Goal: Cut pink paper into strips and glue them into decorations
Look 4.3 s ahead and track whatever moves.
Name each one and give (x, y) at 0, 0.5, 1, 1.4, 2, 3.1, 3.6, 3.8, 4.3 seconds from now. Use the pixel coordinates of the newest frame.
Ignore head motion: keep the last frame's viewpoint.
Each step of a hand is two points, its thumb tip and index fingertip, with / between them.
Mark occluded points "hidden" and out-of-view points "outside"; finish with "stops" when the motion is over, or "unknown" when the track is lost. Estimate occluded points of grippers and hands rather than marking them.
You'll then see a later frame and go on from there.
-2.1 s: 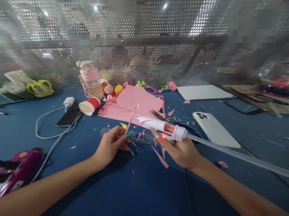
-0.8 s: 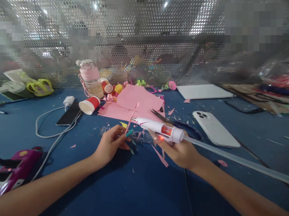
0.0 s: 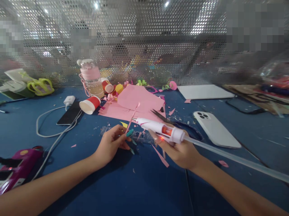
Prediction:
white hot glue gun: (161, 130) (157, 132) (162, 130) (152, 127) hidden (87, 125) stops
thin rolled pink paper stick: (130, 122) (130, 122) (130, 121) (114, 105) (108, 87) (138, 148) (141, 155) (140, 156) (140, 157)
left hand: (131, 133)/(128, 133) (130, 134)/(128, 134) (132, 134)/(128, 134) (118, 113)/(115, 115) (100, 104)/(102, 104) (119, 157)/(126, 153) (115, 159)/(128, 159) (117, 157)/(127, 159) (152, 196)/(135, 156)
right hand: (154, 135)/(151, 139) (152, 138)/(151, 144) (155, 136)/(149, 137) (154, 137)/(152, 136) (84, 126)/(88, 121) (165, 131)/(173, 142) (157, 147)/(164, 157) (155, 151)/(160, 157) (152, 152)/(156, 156)

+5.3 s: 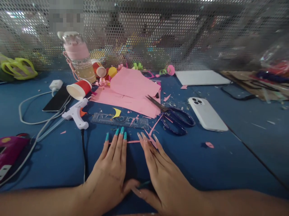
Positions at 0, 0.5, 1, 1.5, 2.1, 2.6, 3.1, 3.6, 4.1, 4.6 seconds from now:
right hand: (133, 191)/(144, 142) (132, 200)/(142, 143) (131, 206)/(139, 142) (130, 207)/(139, 141) (130, 204)/(139, 140) (129, 201)/(137, 139) (129, 200)/(137, 139) (129, 199)/(137, 138) (130, 202)/(137, 140) (130, 199)/(136, 139)

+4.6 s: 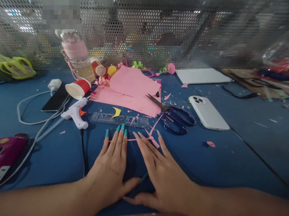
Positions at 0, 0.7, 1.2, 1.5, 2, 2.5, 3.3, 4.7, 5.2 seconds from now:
right hand: (130, 200)/(136, 139) (130, 200)/(136, 138) (129, 198)/(135, 139) (130, 203)/(137, 140) (151, 158)/(157, 123) (138, 174)/(144, 136) (129, 191)/(136, 136) (133, 181)/(138, 135) (129, 188)/(133, 137)

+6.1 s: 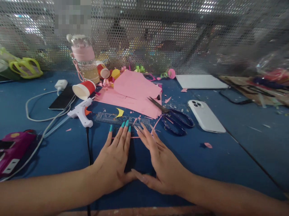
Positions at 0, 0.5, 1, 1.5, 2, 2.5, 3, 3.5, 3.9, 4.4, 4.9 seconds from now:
thin rolled pink paper stick: (133, 137) (133, 141) (133, 138) (134, 139) (134, 140) (134, 133) (130, 133) (117, 116) (113, 113) (112, 112) (108, 103)
blue-handled scissors: (170, 113) (170, 113) (170, 113) (170, 113) (170, 113) (170, 113) (170, 113) (167, 113) (166, 113) (162, 111) (146, 110)
left hand: (139, 170)/(131, 135) (140, 182)/(132, 142) (145, 183)/(131, 135) (143, 178)/(131, 137) (142, 183)/(132, 139) (141, 157)/(132, 123) (128, 135)/(124, 134) (121, 115)/(117, 117) (122, 113)/(114, 109) (120, 112)/(115, 113) (115, 105)/(115, 102)
right hand: (135, 173)/(144, 127) (133, 188)/(140, 136) (132, 181)/(139, 129) (133, 185)/(144, 133) (132, 196)/(140, 135) (141, 159)/(147, 117) (161, 115)/(162, 112) (170, 118)/(174, 114) (170, 116)/(175, 120) (168, 111)/(163, 115) (146, 103)/(137, 117)

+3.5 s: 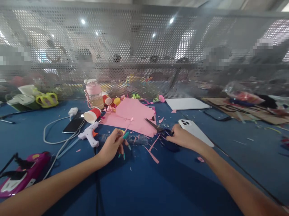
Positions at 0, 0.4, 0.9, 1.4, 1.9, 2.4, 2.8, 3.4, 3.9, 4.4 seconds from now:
thin rolled pink paper stick: (123, 136) (119, 134) (119, 132) (116, 125) (124, 126) (126, 129) (127, 132) (127, 134) (123, 132) (124, 132)
blue-handled scissors: (163, 132) (162, 132) (155, 130) (143, 130) (147, 135) (147, 136) (148, 136) (149, 136) (153, 136) (154, 134)
left hand: (126, 135)/(123, 137) (126, 133)/(120, 130) (126, 132)/(121, 133) (122, 127)/(121, 125) (122, 130)/(128, 127) (125, 134)/(128, 133) (128, 138)/(129, 136) (128, 139)/(129, 138) (126, 133)/(126, 134) (131, 132)/(127, 133)
right hand: (167, 137)/(171, 133) (166, 135)/(170, 138) (161, 130)/(158, 134) (143, 124)/(138, 136) (142, 137)/(147, 143) (142, 140)/(148, 140) (144, 138)/(148, 139) (144, 134)/(149, 139) (143, 132)/(150, 140) (142, 140)/(146, 128)

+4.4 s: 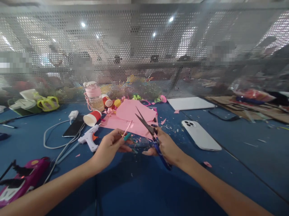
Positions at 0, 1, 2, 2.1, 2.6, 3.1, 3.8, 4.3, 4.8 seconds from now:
thin rolled pink paper stick: (123, 136) (125, 142) (124, 150) (124, 149) (119, 146) (119, 147) (126, 145) (129, 150) (131, 152)
blue-handled scissors: (155, 139) (155, 141) (156, 146) (156, 145) (149, 137) (144, 129) (154, 135) (147, 129) (147, 129)
left hand: (131, 137)/(128, 137) (133, 140)/(130, 141) (138, 143)/(131, 144) (139, 143)/(130, 144) (131, 139)/(126, 140) (128, 138)/(125, 138) (133, 145)/(131, 138) (137, 148)/(135, 148) (138, 154)/(136, 154)
right hand: (143, 144)/(147, 131) (148, 139)/(154, 139) (145, 139)/(154, 155) (144, 139)/(154, 155) (137, 136)/(149, 149) (135, 127)/(143, 136) (150, 134)/(155, 138) (137, 142)/(136, 134) (137, 137)/(140, 141)

